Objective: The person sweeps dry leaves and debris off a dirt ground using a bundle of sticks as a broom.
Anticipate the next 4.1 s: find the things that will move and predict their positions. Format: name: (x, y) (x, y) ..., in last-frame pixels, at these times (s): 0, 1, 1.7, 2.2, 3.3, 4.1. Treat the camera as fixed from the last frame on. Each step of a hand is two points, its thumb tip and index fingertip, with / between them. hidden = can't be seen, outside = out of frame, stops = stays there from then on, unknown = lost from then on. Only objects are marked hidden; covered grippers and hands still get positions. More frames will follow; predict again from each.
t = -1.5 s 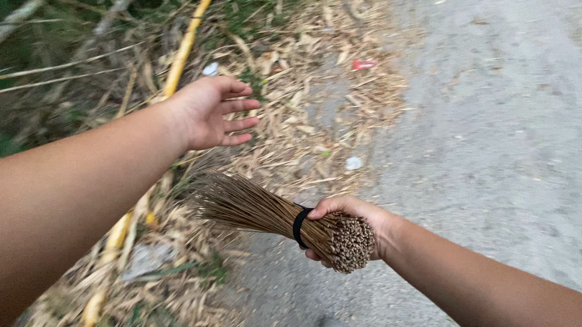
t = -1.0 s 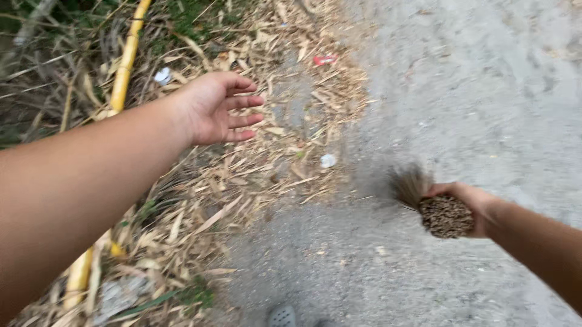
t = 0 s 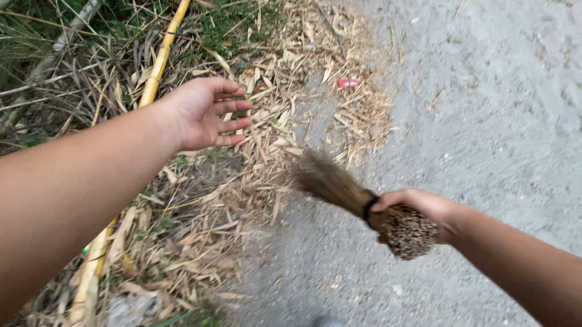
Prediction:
stick broom with black band: (366, 205) (343, 203) (384, 198) (240, 218) (237, 229) (452, 156)
left hand: (237, 87)/(244, 95) (255, 76)/(258, 83) (194, 97)/(200, 103) (101, 103)/(109, 108) (152, 98)/(160, 104) (319, 47)/(317, 53)
right hand: (375, 206)/(373, 223) (370, 198)/(359, 211) (379, 186)/(377, 197) (263, 205)/(261, 222) (257, 207)/(249, 229) (445, 137)/(438, 146)

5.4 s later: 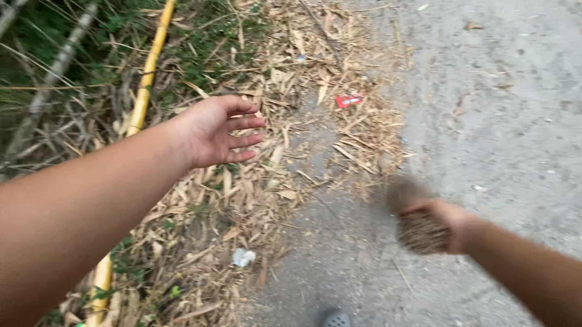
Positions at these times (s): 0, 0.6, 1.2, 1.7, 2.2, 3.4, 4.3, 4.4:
stick broom with black band: (416, 216) (394, 190) outside (553, 184) outside (574, 85) (579, 50) outside
left hand: (250, 105)/(254, 112) (336, 55)/(339, 62) (555, 30)/(547, 43) (543, 13)/(536, 23) outside/(440, 9) outside outside outside
right hand: (407, 206)/(402, 217) (411, 186)/(399, 201) outside (563, 171)/(539, 189) outside/(581, 147) outside/(571, 89) outside outside

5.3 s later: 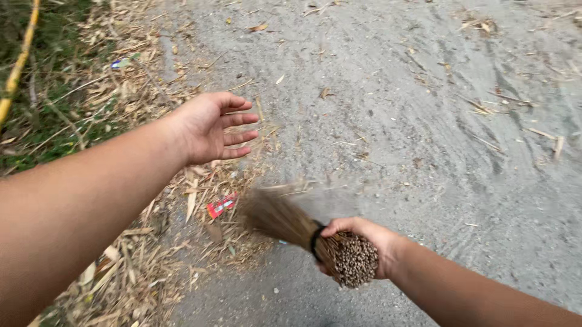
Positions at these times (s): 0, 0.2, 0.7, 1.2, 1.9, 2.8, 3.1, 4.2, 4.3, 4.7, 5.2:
stick broom with black band: (311, 236) (339, 223) outside (476, 196) (555, 157) (572, 93) outside (579, 78) (538, 84) (411, 79) (500, 39)
left hand: (243, 101)/(249, 108) (288, 81)/(293, 87) (438, 59)/(433, 69) (428, 66)/(425, 75) (399, 79)/(397, 86) (448, 29)/(446, 36) (485, 18)/(479, 27) (437, 12)/(434, 19) (419, 13)/(416, 21) (366, 8)/(364, 17) outside
right hand: (324, 233)/(318, 249) (357, 218)/(347, 234) outside (492, 184)/(472, 202) (542, 146)/(534, 160) outside/(562, 98) outside (570, 67)/(564, 78) (528, 75)/(525, 88) (420, 70)/(413, 89) (501, 26)/(493, 43)

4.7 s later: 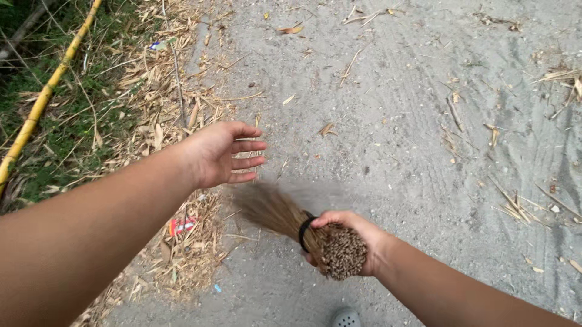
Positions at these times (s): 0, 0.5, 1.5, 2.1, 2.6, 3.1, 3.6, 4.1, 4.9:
stick broom with black band: (302, 229) (482, 187) (459, 123) (432, 135) (433, 95) (451, 102) (340, 76) (494, 33) (417, 19)
left hand: (254, 131)/(259, 136) (312, 93)/(314, 100) (363, 35)/(363, 44) (342, 35)/(344, 45) (346, 6)/(346, 16) (312, 8)/(313, 17) outside/(287, 7) outside outside
right hand: (313, 223)/(303, 241) (483, 174)/(476, 185) (470, 116)/(458, 137) (428, 128)/(423, 145) (445, 88)/(434, 106) (443, 91)/(444, 107) (355, 65)/(350, 85) (490, 25)/(485, 39) (428, 7)/(420, 31)

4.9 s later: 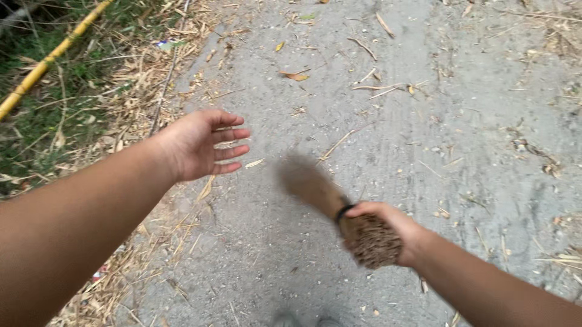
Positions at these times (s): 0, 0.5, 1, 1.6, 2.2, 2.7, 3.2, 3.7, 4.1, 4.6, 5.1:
stick broom with black band: (340, 211) (352, 215) (269, 178) (410, 151) (342, 114) (391, 115) (276, 91) (419, 70) (362, 62) (401, 25) (402, 48)
left hand: (234, 117)/(243, 123) (194, 113)/(202, 118) (193, 78)/(201, 85) (239, 56)/(243, 64) (269, 31)/(272, 40) (242, 32)/(247, 39) (202, 22)/(207, 29) outside outside outside outside
right hand: (352, 210)/(345, 223) (348, 206)/(345, 219) (284, 175)/(279, 192) (401, 138)/(399, 150) (354, 106)/(349, 125) (384, 104)/(383, 118) (287, 80)/(282, 97) (416, 59)/(414, 72) (359, 58)/(358, 69) (411, 19)/(406, 39) (401, 41)/(397, 57)

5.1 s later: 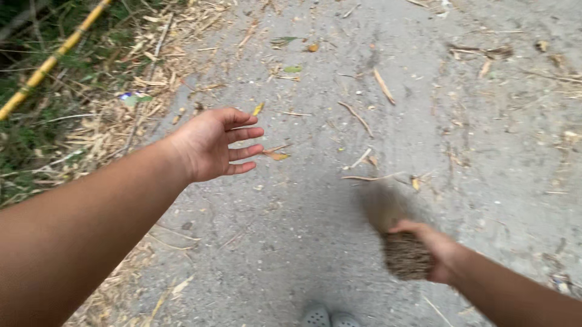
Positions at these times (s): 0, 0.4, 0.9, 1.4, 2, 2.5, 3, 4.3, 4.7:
stick broom with black band: (397, 233) (328, 197) (530, 200) (386, 166) (502, 160) (314, 158) (456, 113) (412, 86) (306, 123)
left hand: (249, 116)/(256, 123) (263, 90)/(270, 96) (357, 72)/(357, 80) (343, 65)/(344, 73) (343, 54)/(343, 62) (258, 51)/(262, 59) (304, 22)/(308, 31) (267, 26)/(271, 34) (201, 53)/(206, 61)
right hand: (394, 226)/(388, 239) (351, 192)/(339, 207) (520, 187)/(511, 199) (408, 158)/(395, 177) (492, 147)/(486, 160) (332, 153)/(324, 168) (456, 103)/(449, 118) (401, 79)/(400, 91) (304, 117)/(307, 128)

